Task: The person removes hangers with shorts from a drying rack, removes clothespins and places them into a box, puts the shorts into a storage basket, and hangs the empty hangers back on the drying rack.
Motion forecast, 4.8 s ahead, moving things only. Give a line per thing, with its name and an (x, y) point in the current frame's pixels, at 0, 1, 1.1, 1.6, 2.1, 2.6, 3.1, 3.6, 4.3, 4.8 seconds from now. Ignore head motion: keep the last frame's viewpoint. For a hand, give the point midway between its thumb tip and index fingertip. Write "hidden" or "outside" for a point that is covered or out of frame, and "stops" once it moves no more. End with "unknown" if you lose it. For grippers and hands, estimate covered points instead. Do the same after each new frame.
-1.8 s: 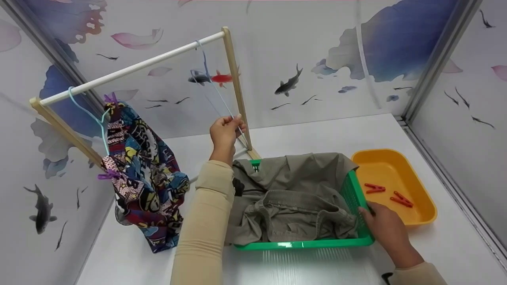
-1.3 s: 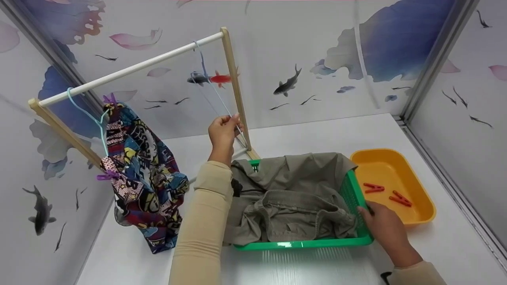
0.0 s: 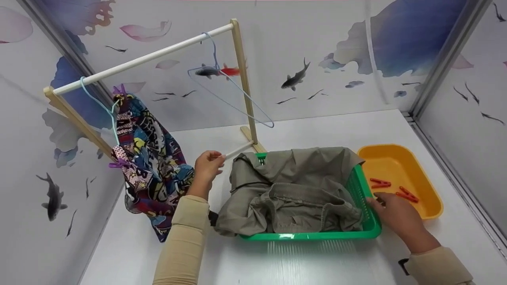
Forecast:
left hand: (228, 156) (235, 172) (238, 173) (241, 173) (244, 174) (245, 174) (244, 174) (241, 172) (262, 162) (287, 169)
right hand: (373, 200) (370, 160) (367, 157) (355, 151) (346, 149) (346, 150) (348, 153) (347, 152) (334, 145) (317, 166)

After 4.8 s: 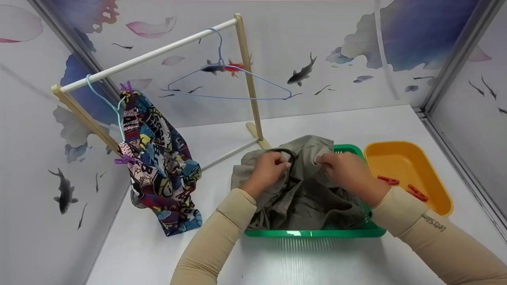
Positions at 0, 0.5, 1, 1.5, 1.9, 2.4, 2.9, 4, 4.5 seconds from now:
khaki shorts: (298, 185) (302, 197) (303, 198) (304, 198) stops
left hand: (291, 166) (307, 185) (306, 190) (315, 193) (315, 191) (316, 191) (318, 189) (297, 183) (286, 182)
right hand: (322, 163) (316, 194) (319, 194) (320, 201) (321, 202) (317, 204) (322, 200) (335, 186) (345, 189)

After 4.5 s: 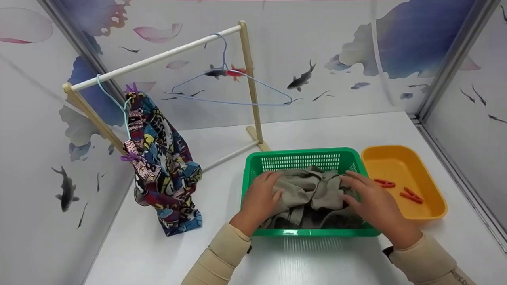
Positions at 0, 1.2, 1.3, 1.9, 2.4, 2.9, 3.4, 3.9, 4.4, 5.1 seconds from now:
left hand: (287, 182) (267, 189) (265, 190) (250, 188) (230, 185) (200, 182) (168, 176) (151, 175) (153, 173) (157, 169)
right hand: (344, 189) (362, 194) (364, 195) (372, 196) (374, 197) stops

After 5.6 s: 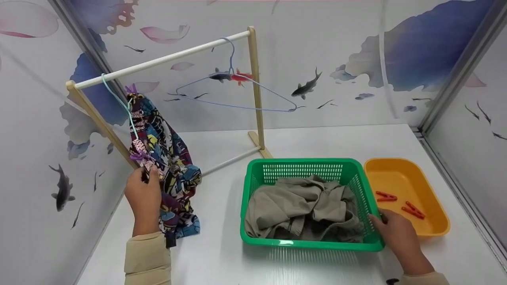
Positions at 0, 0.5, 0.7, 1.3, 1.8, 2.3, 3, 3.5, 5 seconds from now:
left hand: (156, 168) (160, 169) (160, 167) (154, 163) (165, 161) (166, 160) (164, 162) (163, 161) (161, 167)

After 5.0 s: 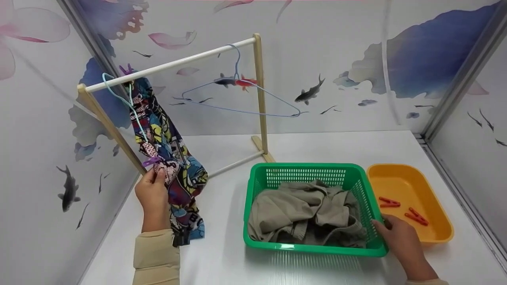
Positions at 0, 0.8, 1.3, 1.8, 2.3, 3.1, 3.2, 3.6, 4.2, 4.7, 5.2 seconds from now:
colorful patterned shorts clipped to a teal hanger: (170, 158) (174, 155) (172, 156) (171, 158) (171, 160) (179, 167) (179, 167) (186, 168) (199, 171) (208, 165) (205, 160)
left hand: (166, 169) (155, 175) (148, 184) (134, 195) (128, 202) (129, 206) (129, 206) (130, 204) (131, 200) (136, 189) (135, 189)
right hand: (378, 218) (379, 217) (378, 218) (378, 218) (379, 218) (379, 218) (378, 215) (378, 214) (377, 213) (377, 214) (343, 189)

